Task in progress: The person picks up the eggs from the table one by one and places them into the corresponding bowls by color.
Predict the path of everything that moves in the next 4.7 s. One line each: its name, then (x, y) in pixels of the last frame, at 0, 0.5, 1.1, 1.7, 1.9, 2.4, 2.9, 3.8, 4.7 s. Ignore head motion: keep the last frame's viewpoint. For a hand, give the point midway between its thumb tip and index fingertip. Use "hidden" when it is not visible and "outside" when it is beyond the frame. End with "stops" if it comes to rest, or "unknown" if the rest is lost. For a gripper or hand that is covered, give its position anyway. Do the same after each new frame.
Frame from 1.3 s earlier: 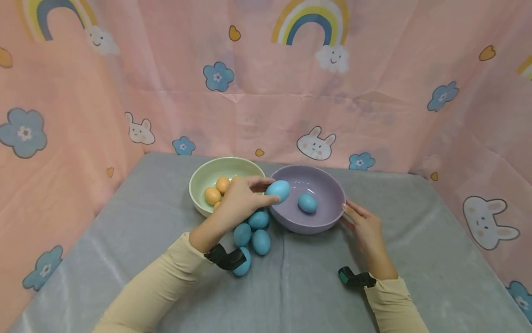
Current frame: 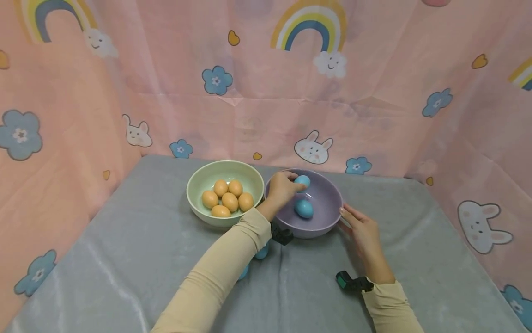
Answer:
blue egg: (302, 182) (300, 188) (300, 196) (295, 193) stops
left hand: (310, 181) (308, 187) (308, 193) (299, 189) (286, 198) (261, 226) (252, 242) (247, 259) (248, 263)

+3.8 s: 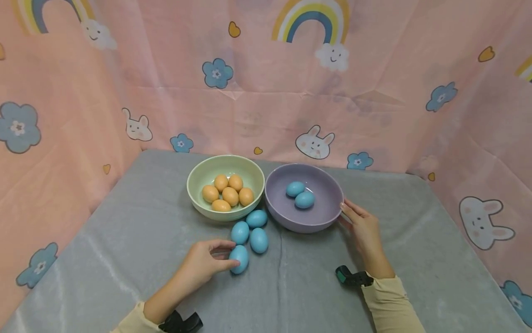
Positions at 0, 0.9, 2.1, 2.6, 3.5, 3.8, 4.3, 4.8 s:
blue egg: (239, 259) (238, 260) (265, 207) (287, 190) (323, 188) (326, 198) (323, 207) (320, 210)
left hand: (247, 254) (248, 258) (274, 205) (295, 187) (331, 186) (334, 197) (332, 205) (329, 210)

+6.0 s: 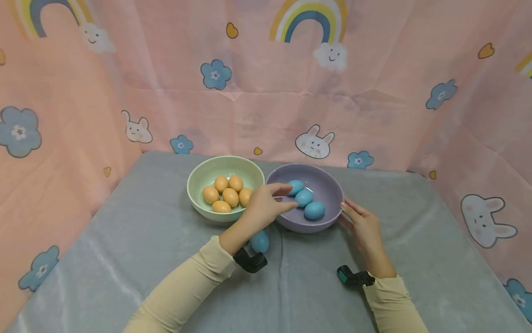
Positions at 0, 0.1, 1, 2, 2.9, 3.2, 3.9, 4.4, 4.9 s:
blue egg: (240, 234) (240, 234) (240, 234) (240, 233) (240, 233) (246, 227) (267, 205) (284, 195) (296, 196)
left hand: (303, 196) (295, 198) (259, 221) (250, 231) (250, 232) (256, 225) (278, 204) (293, 194) (306, 194)

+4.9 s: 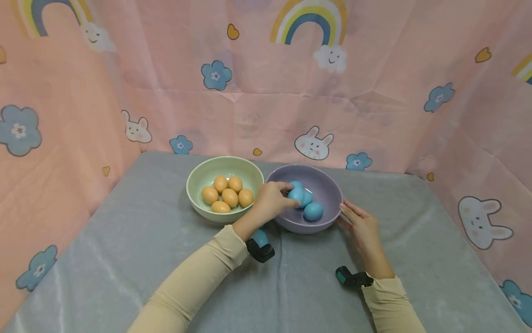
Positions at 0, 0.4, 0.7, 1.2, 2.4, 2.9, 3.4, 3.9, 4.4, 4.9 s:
blue egg: (295, 197) (298, 205) (300, 208) stops
left hand: (305, 195) (308, 202) (310, 205) (309, 205) (279, 216) (270, 226) (268, 233) (268, 236) stops

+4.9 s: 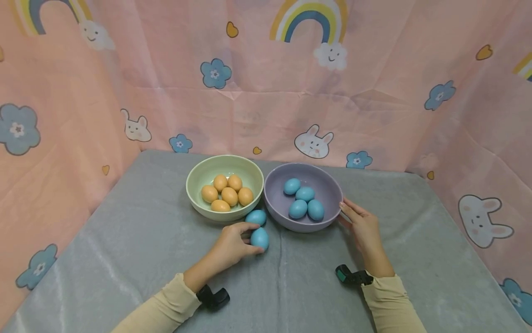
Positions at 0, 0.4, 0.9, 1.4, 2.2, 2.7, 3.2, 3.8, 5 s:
blue egg: (259, 240) (267, 220) (284, 201) (294, 188) (291, 193) (292, 199) stops
left hand: (270, 237) (277, 217) (294, 200) (305, 186) (303, 190) (302, 196) (303, 196) (282, 195) (261, 225)

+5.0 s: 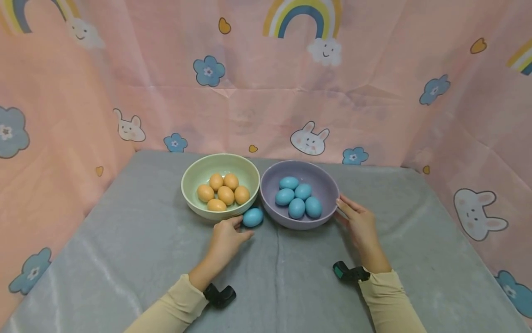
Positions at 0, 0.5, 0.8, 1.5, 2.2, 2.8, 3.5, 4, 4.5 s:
blue egg: (253, 217) (258, 220) (262, 221) (261, 222) (279, 183) (288, 167) (283, 187) (284, 190) (278, 193)
left hand: (257, 224) (264, 218) (269, 219) (271, 221) (289, 182) (296, 168) (290, 187) (291, 193) (282, 170)

